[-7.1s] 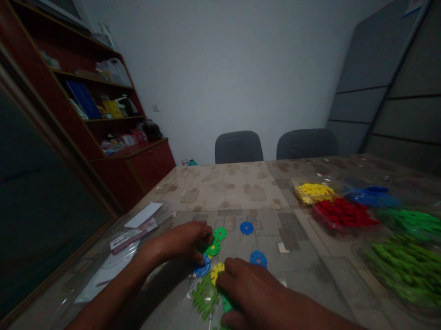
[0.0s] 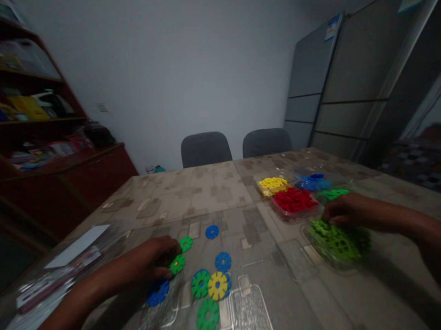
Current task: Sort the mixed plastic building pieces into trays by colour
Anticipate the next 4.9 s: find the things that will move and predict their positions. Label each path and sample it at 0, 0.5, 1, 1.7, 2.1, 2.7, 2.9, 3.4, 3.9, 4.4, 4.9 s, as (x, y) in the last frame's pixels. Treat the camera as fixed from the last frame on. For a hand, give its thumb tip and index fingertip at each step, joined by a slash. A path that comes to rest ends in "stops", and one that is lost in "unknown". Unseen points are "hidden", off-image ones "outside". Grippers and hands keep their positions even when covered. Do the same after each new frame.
yellow snowflake disc: (218, 285) (218, 285) (227, 276) (220, 273) (208, 272) (192, 271) (190, 275) (252, 176) (279, 175) stops
yellow snowflake disc: (171, 275) (171, 275) (171, 280) (189, 271) (189, 271) (187, 279) (186, 284) (257, 184) hidden hidden hidden
blue snowflake disc: (212, 232) (212, 232) (212, 232) (212, 232) (212, 232) (212, 232) (212, 232) (212, 232) (212, 232) (210, 232) (228, 237)
green snowflake disc: (185, 244) (185, 244) (185, 244) (185, 244) (185, 244) (185, 244) (185, 244) (185, 244) (188, 243) (185, 250) (184, 257)
green snowflake disc: (177, 264) (177, 264) (177, 264) (182, 264) (165, 268) (160, 281) stops
left hand: (166, 276)/(177, 260) (166, 281)/(178, 261) (165, 293)/(172, 269) (182, 266)/(194, 259) (163, 266)/(173, 264) (163, 272)/(170, 262) (163, 272)/(169, 262) (164, 271)/(170, 261) (184, 251)/(191, 237) (178, 261)/(187, 248) (176, 271)/(185, 253)
right hand: (333, 214)/(335, 226) (240, 290)/(227, 271) (234, 284)/(227, 272) (227, 272)/(225, 275) (213, 273)/(212, 275) (190, 282)/(192, 265) (192, 290)/(187, 270) (251, 177)/(253, 181) (257, 209)/(254, 211) (211, 240)/(211, 228) (229, 247)/(226, 233)

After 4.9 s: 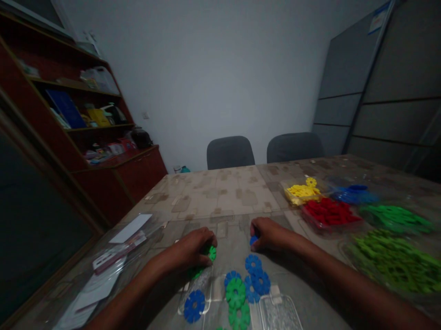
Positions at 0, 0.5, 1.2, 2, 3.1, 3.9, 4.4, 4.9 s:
blue snowflake disc: (254, 241) (266, 285) (255, 264) (262, 266) hidden hidden hidden hidden
blue snowflake disc: (253, 264) (253, 264) (253, 264) (253, 264) (253, 264) (267, 272) (282, 286) (274, 285)
blue snowflake disc: (252, 291) (252, 291) (252, 291) (252, 291) (252, 291) (252, 291) (284, 297) (272, 296)
blue snowflake disc: (260, 282) (258, 280) (252, 266) (261, 268) hidden hidden hidden hidden
blue snowflake disc: (232, 278) (232, 278) (232, 278) (232, 278) (232, 278) (233, 279) (229, 280) (217, 257)
green snowflake disc: (212, 253) (216, 262) (237, 265) (224, 259) stops
left hand: (206, 264)/(213, 249) (209, 273)/(218, 257) (230, 265)/(228, 263) (212, 246)/(216, 240) (213, 261)/(220, 254) (218, 288)/(241, 280) (223, 300)/(237, 279) (210, 258)/(217, 255)
right hand: (256, 250)/(252, 236) (276, 301)/(256, 274) (260, 271)/(257, 265) (266, 272)/(260, 272) (301, 223)/(292, 219) (276, 276)/(263, 267) (298, 310)/(283, 283) outside

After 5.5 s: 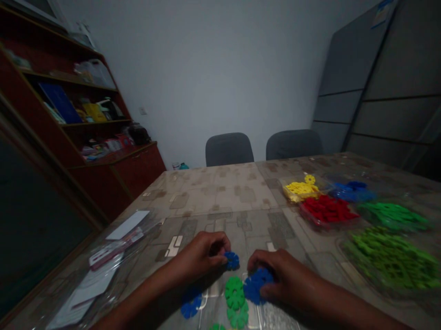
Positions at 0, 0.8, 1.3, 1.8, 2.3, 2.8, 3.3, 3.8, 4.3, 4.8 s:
blue snowflake disc: (260, 280) (324, 182) hidden hidden hidden hidden hidden hidden hidden hidden
blue snowflake disc: (254, 291) (317, 183) hidden hidden hidden hidden hidden hidden hidden hidden
blue snowflake disc: (232, 260) (312, 181) hidden hidden hidden hidden hidden hidden hidden hidden
blue snowflake disc: (191, 303) (191, 303) (191, 303) (191, 303) (187, 310) (203, 292) (206, 291) (210, 289) (204, 291) (204, 291)
green snowflake disc: (190, 270) (190, 270) (190, 270) (190, 270) hidden hidden hidden hidden (192, 258) (190, 268)
green snowflake disc: (234, 292) (234, 292) (234, 292) (230, 302) (227, 312) (240, 284) (252, 292) (370, 193) hidden hidden
green snowflake disc: (238, 315) hidden hidden hidden hidden (240, 307) stops
green snowflake disc: (217, 327) (217, 327) (217, 327) (217, 327) (227, 314) (239, 293) (239, 281) (239, 281) (239, 281) (242, 289)
left hand: (223, 261)/(226, 259) (234, 255)/(233, 255) (227, 249)/(229, 251) (189, 291)/(199, 272) (183, 315)/(194, 294) (196, 289)/(202, 282) (208, 290)/(215, 282) (211, 287)/(219, 283) (199, 264)/(205, 262) (178, 277)/(190, 262)
right hand: (269, 298)/(251, 277) (312, 193)/(310, 190) (344, 176)/(341, 180) outside/(231, 325) outside/(229, 312) (252, 298)/(246, 287) (259, 301)/(250, 289) (361, 189)/(371, 195) (336, 210)/(330, 212) (246, 319)/(237, 281)

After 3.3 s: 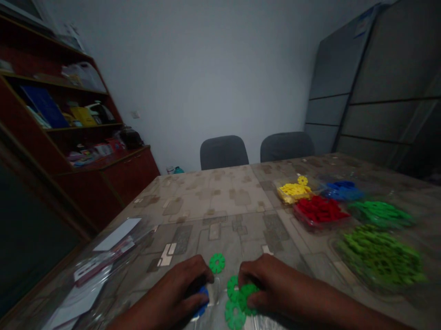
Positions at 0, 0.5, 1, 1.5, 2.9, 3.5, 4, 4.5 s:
green snowflake disc: (217, 263) (217, 263) (217, 263) (217, 263) (219, 266) (225, 281) (370, 191) hidden
green snowflake disc: hidden hidden (188, 265) (185, 276) (201, 274) (224, 281) (370, 191) hidden
green snowflake disc: (248, 298) (359, 192) hidden hidden hidden hidden hidden hidden
green snowflake disc: (235, 314) (235, 314) (235, 314) (235, 313) (223, 266) (226, 281) (370, 191) hidden
green snowflake disc: (235, 288) (235, 288) (235, 288) (239, 295) (223, 265) (226, 281) (369, 191) hidden
left hand: (203, 299)/(210, 290) (206, 295)/(215, 291) (194, 272)/(200, 269) (172, 286)/(184, 270) (198, 273)/(195, 275) (205, 284)/(206, 279) (168, 321)/(194, 280) unknown
right hand: (256, 307)/(247, 295) (351, 189)/(360, 195) (328, 210)/(322, 213) (243, 327)/(233, 288) (226, 276)/(221, 257) (231, 283)/(229, 279) (372, 190)/(373, 192) (320, 225)/(314, 227)

